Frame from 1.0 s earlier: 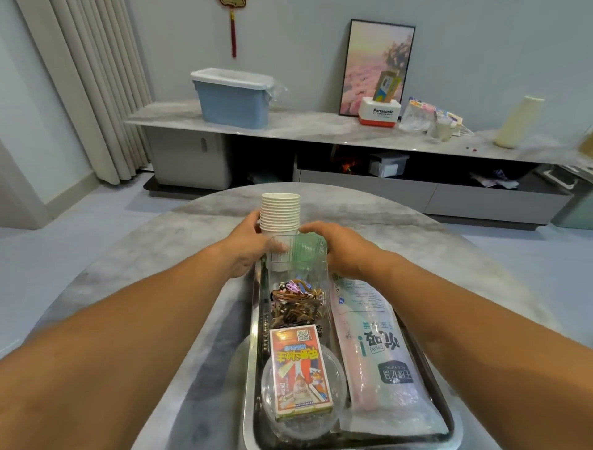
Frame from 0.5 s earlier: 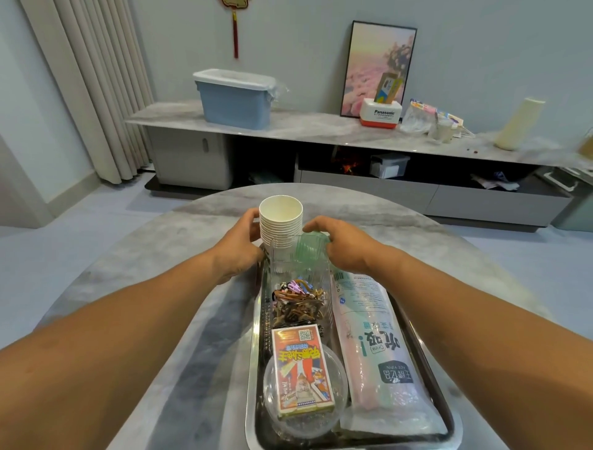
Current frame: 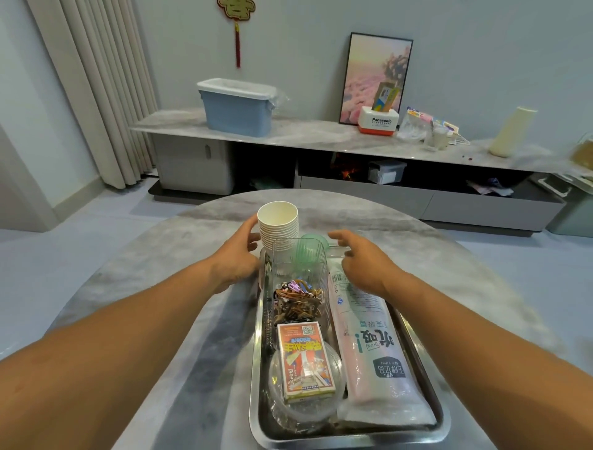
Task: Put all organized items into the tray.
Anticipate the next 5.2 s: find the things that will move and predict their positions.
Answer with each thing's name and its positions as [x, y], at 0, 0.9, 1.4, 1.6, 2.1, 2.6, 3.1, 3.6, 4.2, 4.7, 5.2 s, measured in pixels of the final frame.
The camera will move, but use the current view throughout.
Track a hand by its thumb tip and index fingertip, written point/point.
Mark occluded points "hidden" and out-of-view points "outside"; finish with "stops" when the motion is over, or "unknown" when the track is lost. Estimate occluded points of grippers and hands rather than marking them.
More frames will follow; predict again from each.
stack of white paper cups: [279, 229] [279, 229] [279, 229] [279, 229] [279, 229] [279, 229] [279, 229] [283, 227] [296, 195] [292, 175] [292, 168]
colorful playing card box: [305, 360] [305, 365] [310, 363] [307, 367] [300, 370] [306, 365] [306, 365] [309, 350] [307, 281] [300, 244] [298, 230]
rectangular metal tray: [340, 339] [340, 339] [340, 339] [340, 339] [340, 339] [340, 339] [338, 341] [340, 331] [335, 277] [327, 242] [322, 230]
left hand: [266, 270]/[264, 217] [273, 417]/[275, 349] [337, 441]/[278, 358] [339, 435]/[286, 359] outside/[292, 379] outside/[291, 371] [313, 443]/[282, 373] [310, 423]/[288, 367] [301, 333]/[288, 300] [296, 285]/[283, 266] [294, 266]/[282, 247]
right hand: [352, 260]/[332, 231] [310, 387]/[327, 332] [344, 394]/[302, 344] [341, 400]/[297, 346] [292, 425]/[314, 331] [341, 361]/[354, 330] [377, 398]/[397, 390] [417, 420]/[420, 419] [391, 347]/[393, 347] [371, 298]/[376, 291] [363, 279]/[369, 273]

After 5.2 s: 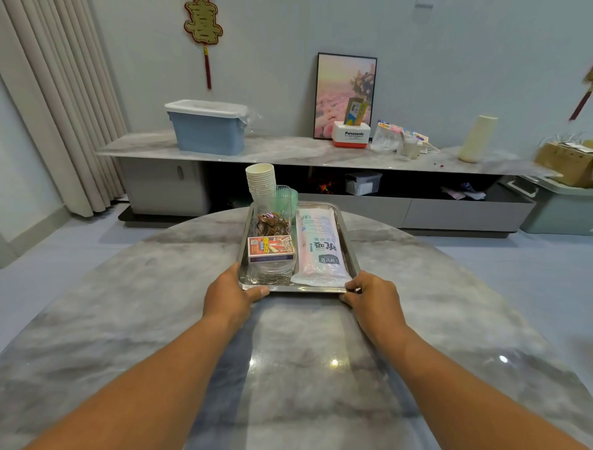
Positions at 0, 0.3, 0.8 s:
left hand: [268, 287]/[255, 267] [268, 284]/[255, 266] [247, 302]/[220, 267]
right hand: [343, 295]/[349, 288] [342, 293]/[348, 287] [352, 300]/[374, 265]

